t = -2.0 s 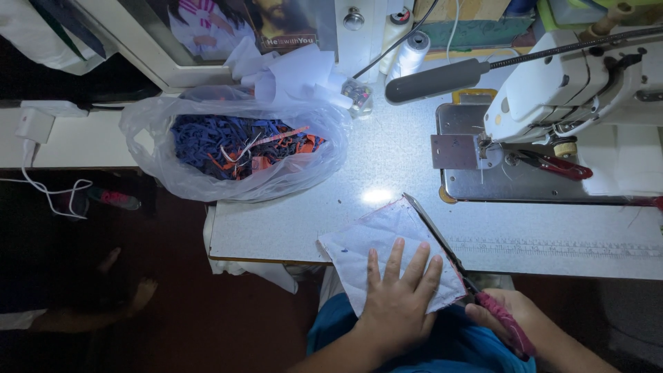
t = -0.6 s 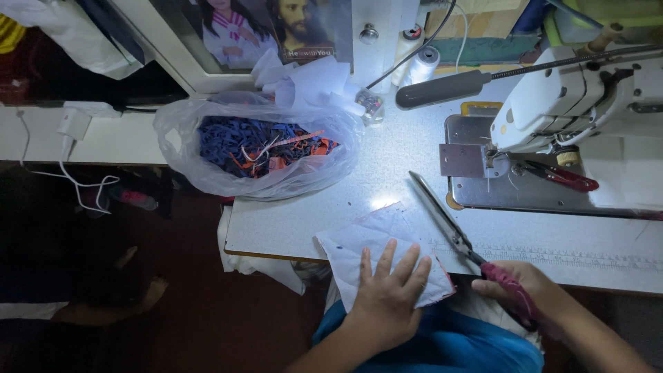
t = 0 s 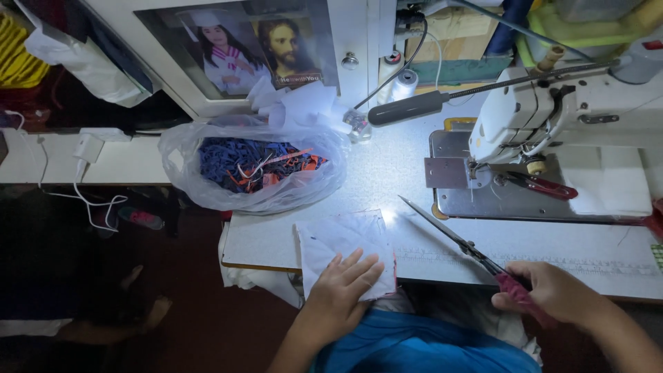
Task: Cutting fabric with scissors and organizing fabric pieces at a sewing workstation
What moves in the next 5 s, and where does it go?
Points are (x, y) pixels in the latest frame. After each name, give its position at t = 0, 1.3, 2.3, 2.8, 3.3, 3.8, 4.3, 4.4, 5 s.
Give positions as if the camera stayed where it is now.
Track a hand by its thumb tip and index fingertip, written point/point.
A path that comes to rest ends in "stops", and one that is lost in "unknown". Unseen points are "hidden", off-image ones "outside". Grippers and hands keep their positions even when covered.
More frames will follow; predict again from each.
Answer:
quilted fabric square, white and red patterned: (346, 255) (358, 247) stops
large scissors with pink-wrapped handle: (479, 257) (512, 230) (588, 254) (583, 266) (605, 251) (638, 187) (635, 198) stops
red thread snips: (541, 185) (541, 185) (541, 185) (541, 185) (541, 185) (541, 185) (535, 181) (522, 182) (442, 198)
left hand: (369, 296)/(382, 264) (449, 227)/(454, 188) (431, 216)/(431, 203) (485, 206)/(487, 185) (427, 231)/(426, 231) (547, 227)/(527, 177) (497, 291)/(511, 237) (472, 299)/(487, 246) (409, 197)/(413, 180)
right hand: (489, 302)/(512, 301) (539, 280)/(555, 261) (629, 310)/(627, 271) (625, 326)/(623, 287) (623, 316)/(640, 292) (617, 224)/(638, 209) (548, 188)/(535, 177) (540, 192)/(526, 183) (456, 204)/(457, 195)

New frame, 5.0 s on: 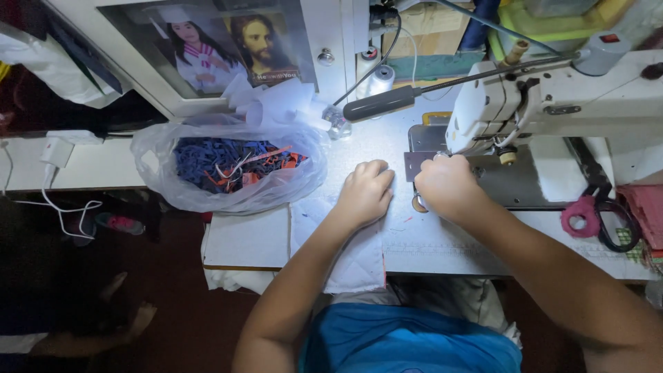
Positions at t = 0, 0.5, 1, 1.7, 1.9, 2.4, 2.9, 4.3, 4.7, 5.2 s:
quilted fabric square, white and red patterned: (339, 246) (339, 246) (339, 246) (339, 246) (339, 246) (332, 248) (330, 270) (309, 291) (270, 326) (275, 337)
red thread snips: (420, 194) (418, 194) (423, 205) (464, 193) (469, 190) (506, 207) stops
left hand: (388, 193)/(391, 177) (387, 191)/(394, 178) (395, 213)/(390, 208) (428, 156)/(398, 129) (403, 187)/(368, 156) (341, 289)/(362, 251) (321, 293)/(350, 276) (297, 312)/(281, 294) (261, 353)/(217, 337) (269, 361)/(254, 335)
right hand: (433, 199)/(434, 191) (432, 188)/(433, 189) (432, 206)/(439, 204) (455, 197)/(464, 183) (464, 195)/(474, 184) (412, 249)/(434, 204) (338, 201)/(351, 157) (327, 251)/(319, 218) (321, 245)/(310, 211) (322, 241)/(308, 239)

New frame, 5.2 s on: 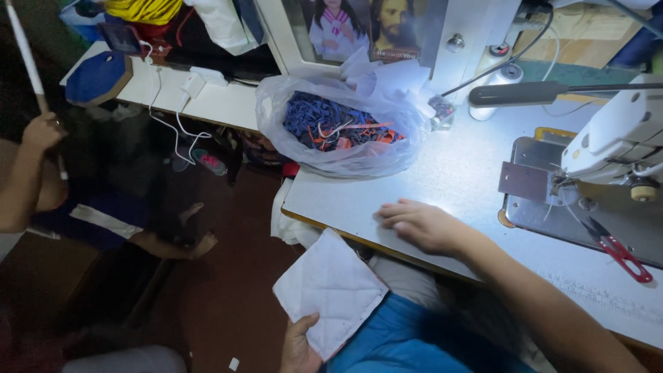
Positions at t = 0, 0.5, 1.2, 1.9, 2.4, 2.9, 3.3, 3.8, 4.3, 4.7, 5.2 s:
quilted fabric square, white and red patterned: (330, 293) (355, 282) (309, 290) (307, 131) (310, 128) (308, 140) (305, 144) (277, 133) (369, 189) (498, 223) (502, 208)
left hand: (320, 311)/(309, 287) (346, 294)/(339, 271) (299, 313)/(295, 287) (294, 146)/(274, 112) (305, 132)/(299, 94) (290, 146)/(275, 107) (289, 154)/(272, 112) (263, 144)/(243, 109) (340, 202)/(331, 167) (356, 174)/(325, 153) (358, 146)/(333, 124)
right hand: (398, 222)/(383, 218) (384, 236)/(384, 210) (399, 199)/(382, 190) (395, 178)/(384, 175) (317, 133)/(316, 111) (329, 129)/(331, 109) (334, 125)/(338, 104) (323, 174)/(320, 139) (417, 186)/(410, 161) (538, 228)/(530, 200) (546, 208)/(539, 184)

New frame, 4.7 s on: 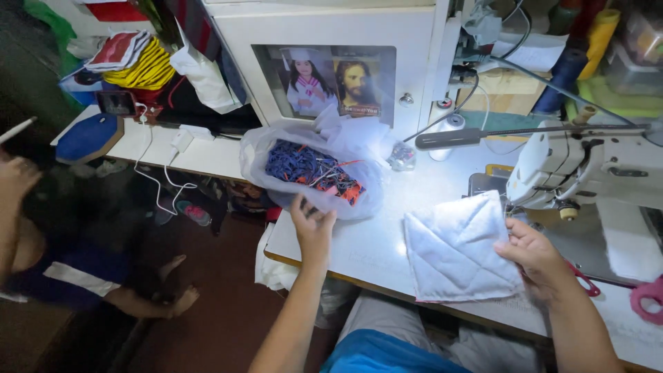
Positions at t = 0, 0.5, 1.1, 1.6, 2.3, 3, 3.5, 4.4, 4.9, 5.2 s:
quilted fabric square, white and red patterned: (461, 249) (463, 234) (453, 247) (447, 235) (464, 264) (475, 265) (462, 259) (473, 248) (478, 244) (482, 243)
red thread snips: (582, 280) (582, 280) (582, 280) (582, 280) (582, 280) (602, 259) (617, 268) stops
left hand: (331, 210)/(303, 193) (330, 184)/(308, 167) (411, 229)/(394, 205) (409, 217)/(400, 205) (449, 321)/(448, 323) (493, 279)/(494, 243) (484, 275)/(487, 241) (485, 242)/(492, 216) (466, 210)/(477, 208) (478, 225)/(487, 215)
right hand: (492, 249)/(484, 226) (495, 231)/(488, 211) (487, 238)/(481, 219) (481, 237)/(485, 225) (533, 256)/(517, 253) (599, 274)/(589, 255) (522, 239)/(514, 231) (527, 250)/(519, 238) (530, 252)/(526, 238) (531, 247)/(527, 234)

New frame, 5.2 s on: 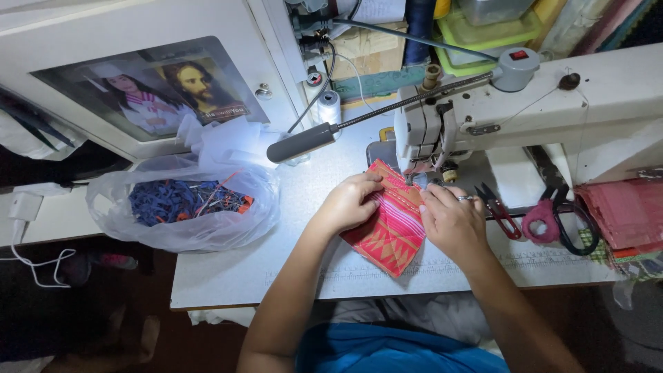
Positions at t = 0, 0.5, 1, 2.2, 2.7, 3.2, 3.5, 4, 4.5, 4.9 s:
left hand: (376, 202)/(383, 188) (368, 203)/(380, 187) (369, 201)/(381, 186) (410, 231)/(400, 194) (409, 228)/(400, 192) (400, 224)/(399, 192) (362, 189)/(374, 181) (375, 199)/(383, 187) (396, 232)/(403, 208) (395, 231)/(403, 204)

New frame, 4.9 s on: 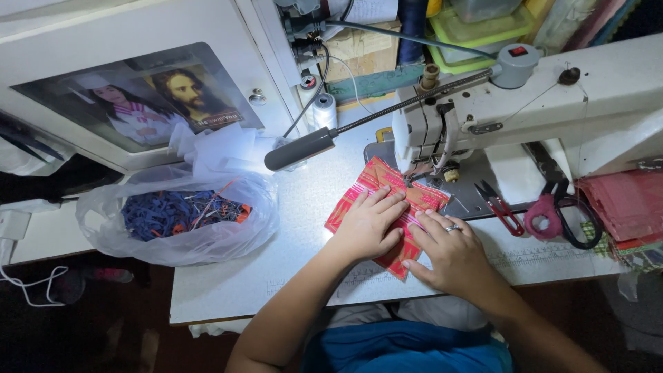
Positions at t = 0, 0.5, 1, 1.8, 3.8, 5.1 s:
quilted fabric square, white and red patterned: (388, 217) (388, 215) (385, 204) (383, 200) (370, 170) (373, 169)
left hand: (399, 232)/(405, 205) (399, 231)/(405, 203) (398, 220)/(402, 194) (401, 227)/(405, 203) (388, 201)/(398, 189) (353, 176)/(333, 151)
right hand: (406, 262)/(411, 227) (405, 259)/(411, 226) (404, 247)/(410, 215) (409, 248)/(413, 221) (632, 179)/outside (641, 183)/outside

